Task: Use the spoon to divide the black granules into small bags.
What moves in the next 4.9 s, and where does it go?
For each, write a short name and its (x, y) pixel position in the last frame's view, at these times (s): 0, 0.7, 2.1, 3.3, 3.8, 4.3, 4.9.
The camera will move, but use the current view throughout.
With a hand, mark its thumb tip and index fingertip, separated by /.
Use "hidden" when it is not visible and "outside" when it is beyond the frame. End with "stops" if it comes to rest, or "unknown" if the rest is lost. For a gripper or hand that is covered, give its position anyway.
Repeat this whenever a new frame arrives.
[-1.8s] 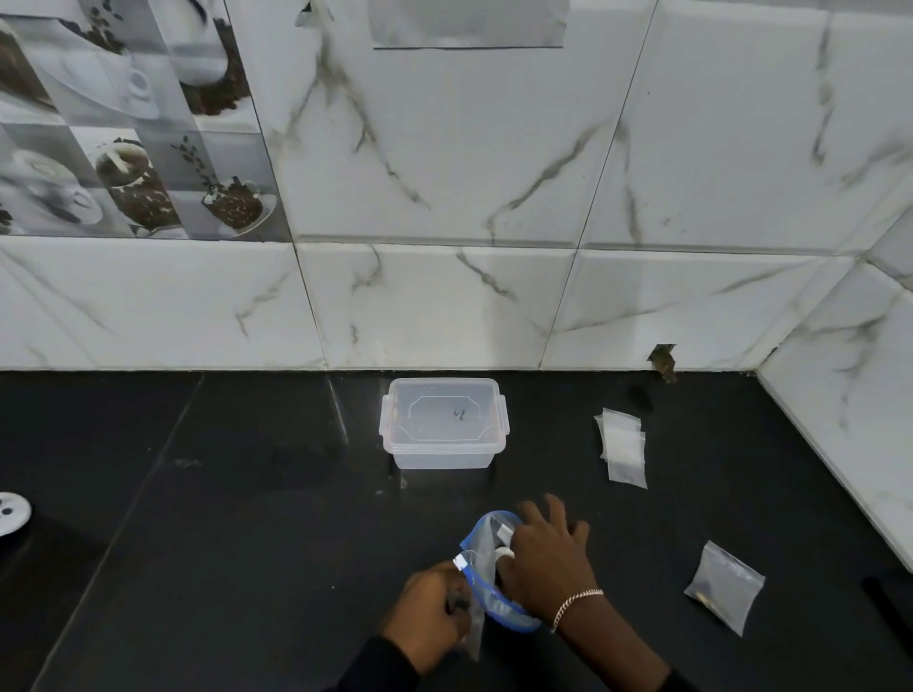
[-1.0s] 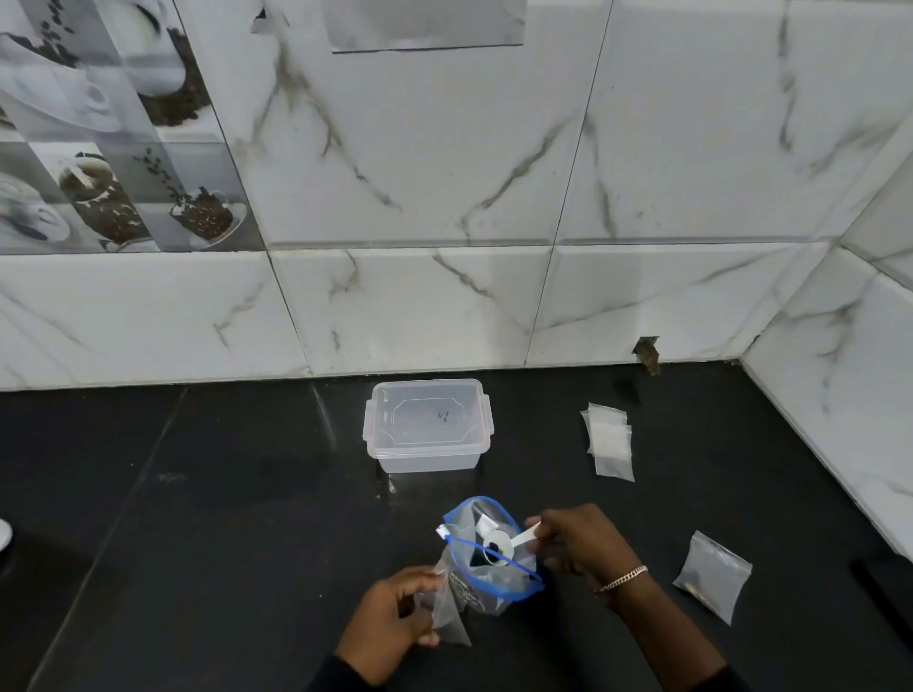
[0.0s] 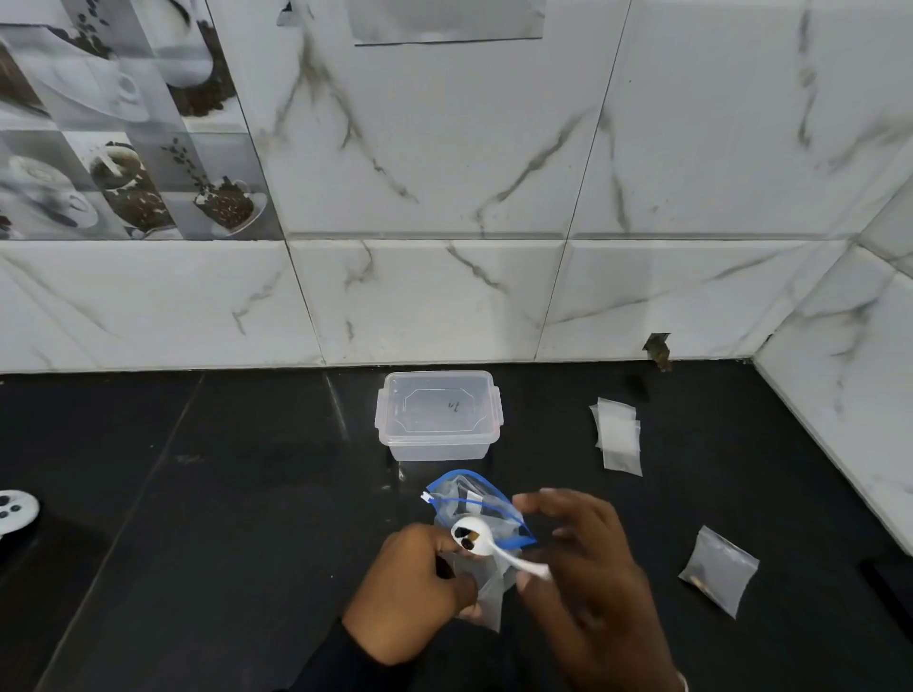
small white plastic spoon: (492, 548) (514, 526) hidden (477, 507) stops
small clear zip bag: (479, 594) (473, 590) (527, 572) (719, 566) stops
small clear zip bag: (621, 445) (621, 445) (621, 445) (621, 445) (615, 453) (604, 465) (473, 520)
left hand: (469, 590)/(491, 575) (460, 590)/(479, 566) (512, 547)/(519, 535) (689, 511)/(663, 516) (603, 471)/(606, 477) (580, 468)/(567, 458) (466, 500)/(449, 497)
right hand: (528, 573)/(516, 570) (549, 553)/(538, 545) (550, 559)/(560, 543) (731, 510)/(747, 511) (620, 464)/(631, 468) (619, 465)/(621, 465) (478, 548)/(484, 536)

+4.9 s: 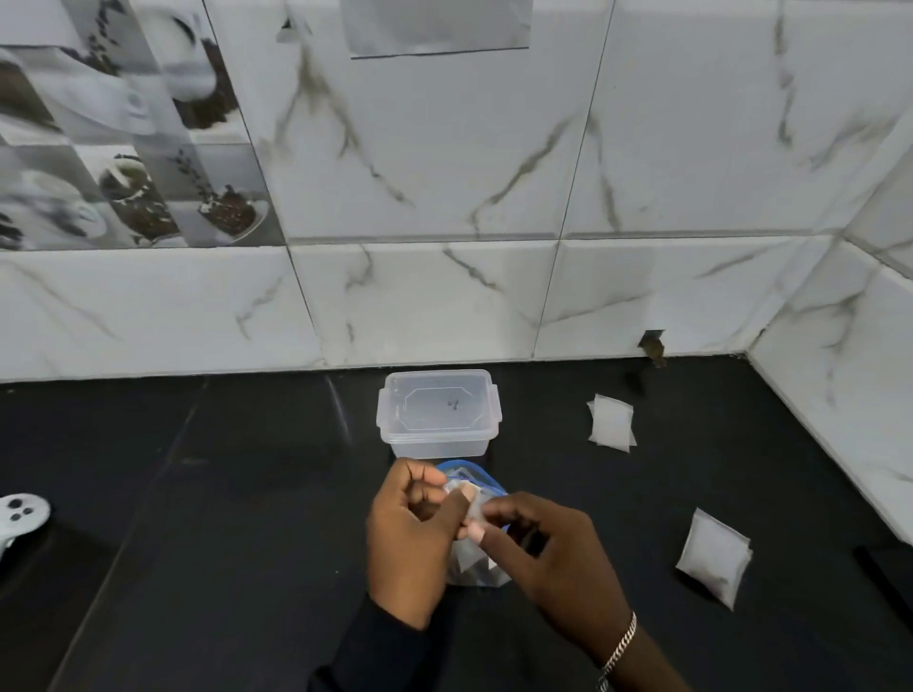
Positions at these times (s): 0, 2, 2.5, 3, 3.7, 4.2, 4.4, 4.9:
large clear bag with blue zipper: (474, 535) (477, 552) (461, 573) (491, 579) (500, 556) (517, 556) (510, 558) (502, 556)
small white plastic spoon: (476, 500) (476, 500) (483, 530) (490, 563) (528, 536) (541, 530) (546, 528) (539, 523)
small clear zip bag: (471, 507) (460, 614) (473, 634) (461, 627) (474, 623) (474, 600) (466, 617) (453, 592)
left hand: (463, 488)/(447, 484) (441, 600)/(479, 580) (464, 687)/(474, 654) (437, 627)/(467, 621) (464, 614)/(489, 606) (466, 587)/(488, 579) (460, 601)/(475, 599) (427, 596)/(451, 583)
right hand: (475, 531)/(480, 520) (505, 614)/(486, 587) (478, 550)/(475, 538) (493, 552)/(491, 550) (521, 544)/(521, 551) (551, 548)/(549, 562) (542, 531)/(543, 549) (551, 527)/(556, 529)

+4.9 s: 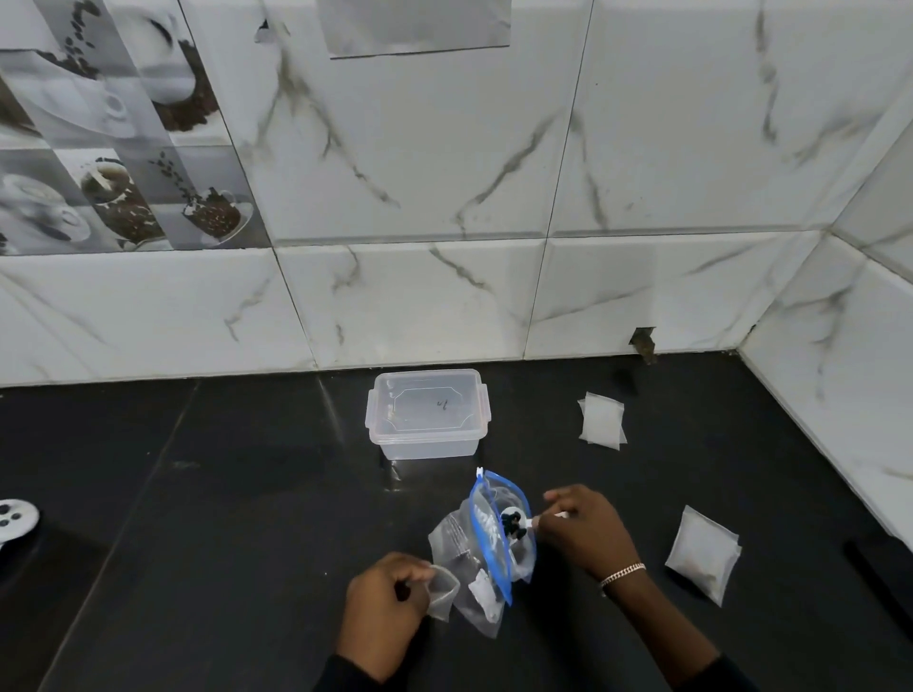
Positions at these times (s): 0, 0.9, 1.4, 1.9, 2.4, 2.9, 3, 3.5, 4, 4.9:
large clear bag with blue zipper: (484, 554) (484, 554) (484, 554) (484, 554) (472, 543) (489, 533) (489, 530) (480, 546) (473, 544) (482, 536)
small white plastic spoon: (526, 522) (494, 535) (488, 536) (528, 518) (501, 533) (501, 535) (501, 535) (501, 537) (506, 541) (533, 515)
small clear zip bag: (441, 592) (465, 566) (465, 565) (439, 625) (487, 638) (482, 609) (475, 623) (472, 640) (489, 621) (450, 635)
left hand: (414, 596)/(438, 583) (464, 549)/(476, 548) (475, 544)/(479, 534) (452, 590)/(445, 593) (455, 625)/(472, 623) (455, 600)/(479, 587) (448, 611)/(473, 601) (448, 635)/(468, 625) (468, 612)/(485, 605) (443, 622)/(453, 609)
right hand: (539, 526)/(543, 528) (507, 554)/(510, 551) (509, 563)/(510, 547) (537, 522)/(537, 521) (502, 534)/(518, 545) (523, 529)/(541, 537) (521, 528)/(536, 539) (513, 530)/(524, 534) (505, 538)/(512, 550) (556, 512)/(563, 527)

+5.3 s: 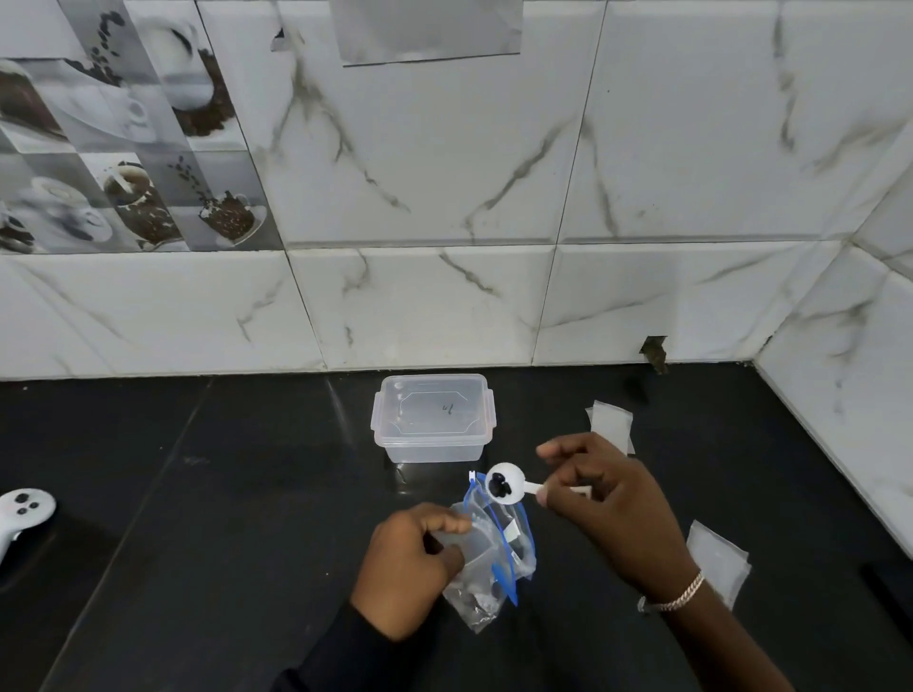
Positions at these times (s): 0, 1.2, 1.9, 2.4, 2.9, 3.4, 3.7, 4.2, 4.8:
small white plastic spoon: (525, 487) (512, 521) stops
small clear zip bag: (465, 549) (460, 565) (554, 532) (704, 563) (723, 562) (690, 552) stops
small clear zip bag: (612, 424) (612, 424) (612, 424) (612, 424) (612, 424) (615, 429) (603, 433) (609, 423) (522, 504)
left hand: (455, 552)/(472, 527) (447, 554)/(465, 530) (536, 499)/(532, 469) (677, 521)/(663, 542) (693, 533)/(679, 538) (634, 470)/(619, 470) (603, 442)/(589, 439) (608, 403)/(589, 404) (505, 480)/(522, 473)
right hand: (542, 494)/(550, 503) (517, 520)/(529, 536) (561, 512)/(562, 518) (718, 530)/(709, 543) (736, 554)/(740, 562) (636, 430)/(649, 444) (615, 422)/(620, 423) (630, 425)/(631, 421) (539, 487)/(536, 476)

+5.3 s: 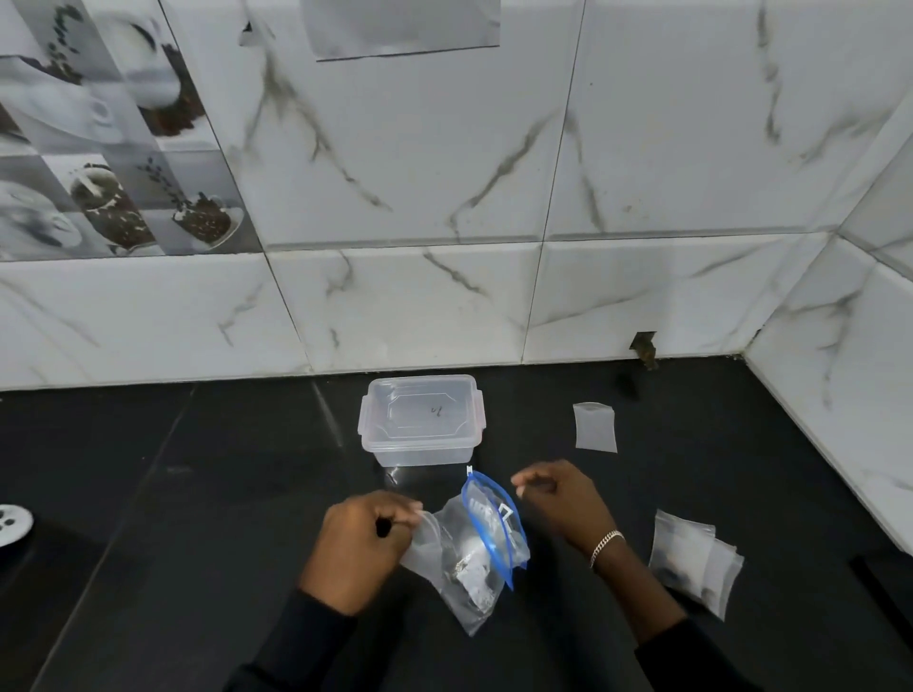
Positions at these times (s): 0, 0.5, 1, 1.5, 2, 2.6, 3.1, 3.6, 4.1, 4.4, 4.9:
large clear bag with blue zipper: (474, 549) (465, 546) (457, 531) (464, 528) (473, 567) (473, 567) (473, 567) (473, 567) (456, 546) (463, 547) (466, 545)
small white plastic spoon: (504, 517) (499, 518) (499, 526) (516, 518) (534, 511) (512, 486) (496, 527) (531, 493) (498, 538) (497, 532) (495, 520)
small clear zip bag: (425, 549) (484, 657) (484, 603) (465, 624) (444, 600) (495, 546) (485, 552) (426, 581) (465, 655) (466, 620) (459, 639)
left hand: (395, 530)/(421, 528) (447, 648)/(463, 644) (443, 590)/(466, 586) (423, 618)/(447, 612) (416, 617)/(437, 601) (473, 523)/(487, 522) (471, 533)/(479, 523) (411, 564)/(420, 559) (435, 643)/(446, 642) (438, 609)/(451, 600) (436, 631)/(449, 627)
right hand: (521, 489)/(514, 484) (490, 525)/(503, 533) (497, 538)/(514, 543) (506, 514)/(522, 525) (551, 512)/(572, 527) (528, 495)/(533, 502) (515, 556)/(513, 545) (541, 504)/(548, 500) (487, 547)/(488, 540) (503, 551)/(512, 559) (517, 518)/(529, 525)

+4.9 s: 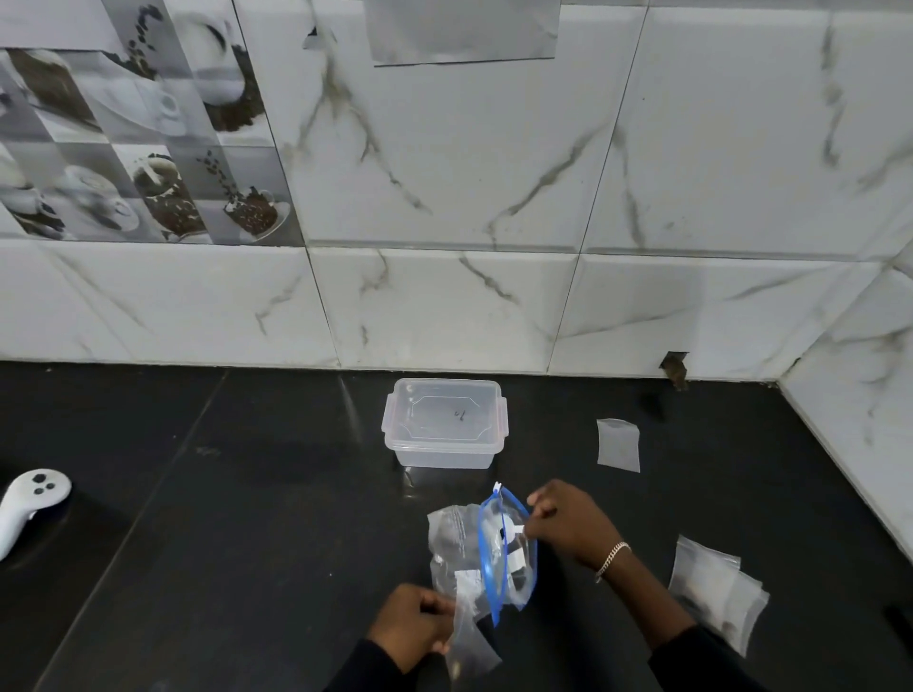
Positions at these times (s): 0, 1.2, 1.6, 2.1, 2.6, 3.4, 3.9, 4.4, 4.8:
large clear bag with blue zipper: (482, 552) (494, 560) (490, 541) (500, 558) stops
small white plastic spoon: (514, 529) hidden (504, 524) (542, 541) (543, 508) (572, 507) (537, 554) hidden hidden
small clear zip bag: (469, 646) (485, 583) (479, 634) (462, 629) (477, 569) (473, 570) (479, 571) (592, 572) (720, 556)
left hand: (447, 635)/(461, 633) (458, 569)/(478, 562) (448, 627)/(467, 613) (449, 623)/(442, 622) (462, 562)/(481, 546) (455, 571)/(470, 553) (455, 569)/(477, 560) (574, 543)/(576, 521) (693, 557)/(679, 574)
right hand: (536, 530)/(548, 538) (529, 557)/(535, 567) (531, 522)/(530, 534) (558, 537)/(570, 557) (560, 512)/(561, 521) (579, 521)/(578, 522) (549, 517)/(548, 532) (601, 559)/(601, 563) (757, 529)/(747, 538)

